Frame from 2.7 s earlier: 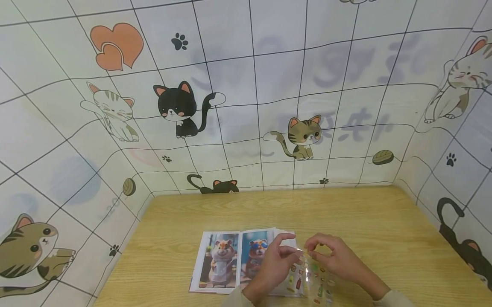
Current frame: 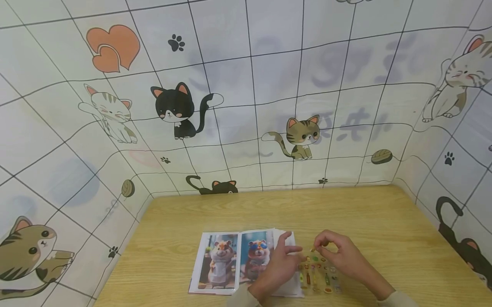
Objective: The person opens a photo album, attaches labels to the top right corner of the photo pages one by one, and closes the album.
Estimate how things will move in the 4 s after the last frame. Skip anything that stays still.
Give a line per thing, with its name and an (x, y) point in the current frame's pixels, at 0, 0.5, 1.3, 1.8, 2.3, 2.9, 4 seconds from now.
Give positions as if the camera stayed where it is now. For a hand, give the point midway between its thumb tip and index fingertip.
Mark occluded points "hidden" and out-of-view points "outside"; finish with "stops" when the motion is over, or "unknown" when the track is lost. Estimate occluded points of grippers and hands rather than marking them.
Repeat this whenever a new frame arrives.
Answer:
clear sheet of food stickers: (318, 274) (324, 273) (334, 272) stops
small yellow sticker: (314, 249) (315, 249) (316, 250) (315, 250) (313, 249) (310, 248) (300, 247)
left hand: (300, 244) (303, 243) (303, 246) (302, 243) (290, 243) (277, 246) (256, 258)
right hand: (319, 249) (321, 249) (321, 249) (319, 249) (316, 247) (313, 247) (304, 248)

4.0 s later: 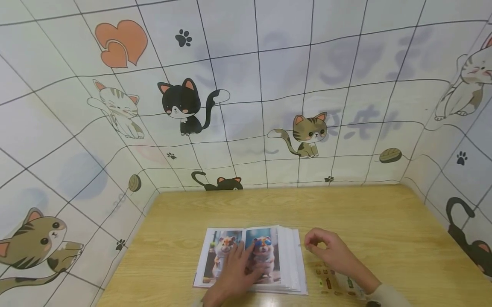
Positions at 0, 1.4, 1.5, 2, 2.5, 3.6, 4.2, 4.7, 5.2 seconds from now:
small yellow sticker: (305, 246) (251, 232) (247, 231) (241, 230) (239, 232) (241, 232) (240, 232) (240, 232) hidden
right hand: (308, 246) (254, 232) (252, 231) (246, 228) (243, 230) stops

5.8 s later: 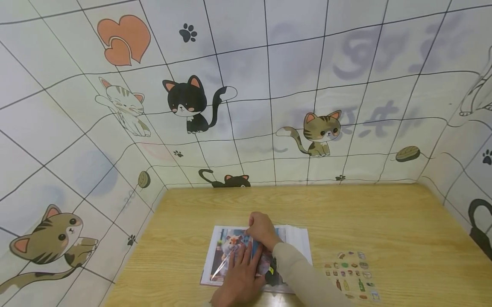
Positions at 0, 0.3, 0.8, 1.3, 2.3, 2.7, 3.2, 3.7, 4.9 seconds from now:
right hand: (252, 231) (252, 230) (253, 228) (251, 226) (251, 228) (251, 229) (251, 228) (250, 228) (275, 230)

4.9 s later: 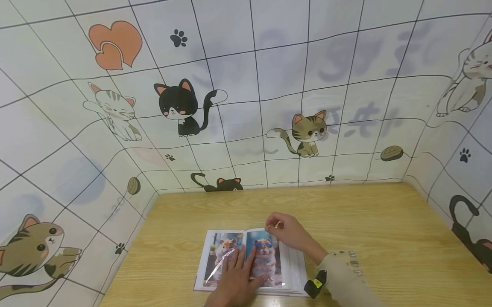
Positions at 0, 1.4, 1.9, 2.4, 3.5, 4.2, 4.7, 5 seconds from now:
right hand: (269, 228) (320, 238) (334, 246) (340, 254) stops

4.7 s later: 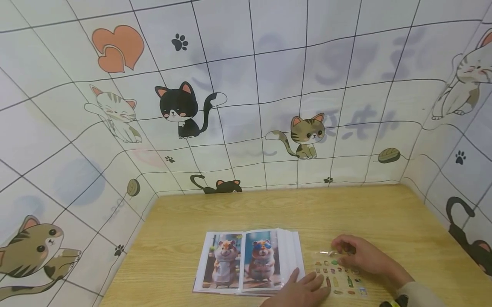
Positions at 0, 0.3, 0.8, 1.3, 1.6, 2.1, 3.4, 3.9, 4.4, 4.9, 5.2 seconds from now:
clear sheet of food stickers: (339, 272) (339, 272) (338, 270) (339, 270) (338, 270) (339, 270) (334, 262) (326, 264) (321, 268) (316, 268) (314, 270)
left hand: (334, 305) outside (335, 304) (335, 305) (335, 305) (336, 305) (307, 243) (305, 240) stops
right hand: (338, 255) (338, 254) (336, 250) (338, 248) (339, 246) (342, 244) (339, 235) (332, 237) (329, 240) (326, 240) (322, 242)

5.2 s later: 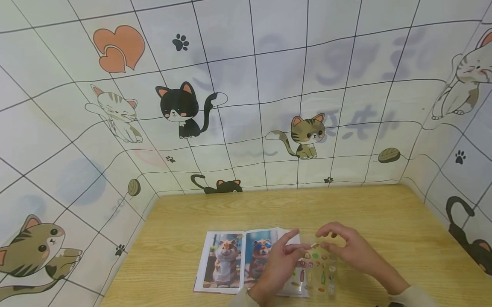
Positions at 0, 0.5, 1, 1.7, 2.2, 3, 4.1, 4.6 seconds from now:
right hand: (322, 241) (320, 246) (319, 250) (318, 253) (317, 256) (320, 254) (323, 254) (324, 256)

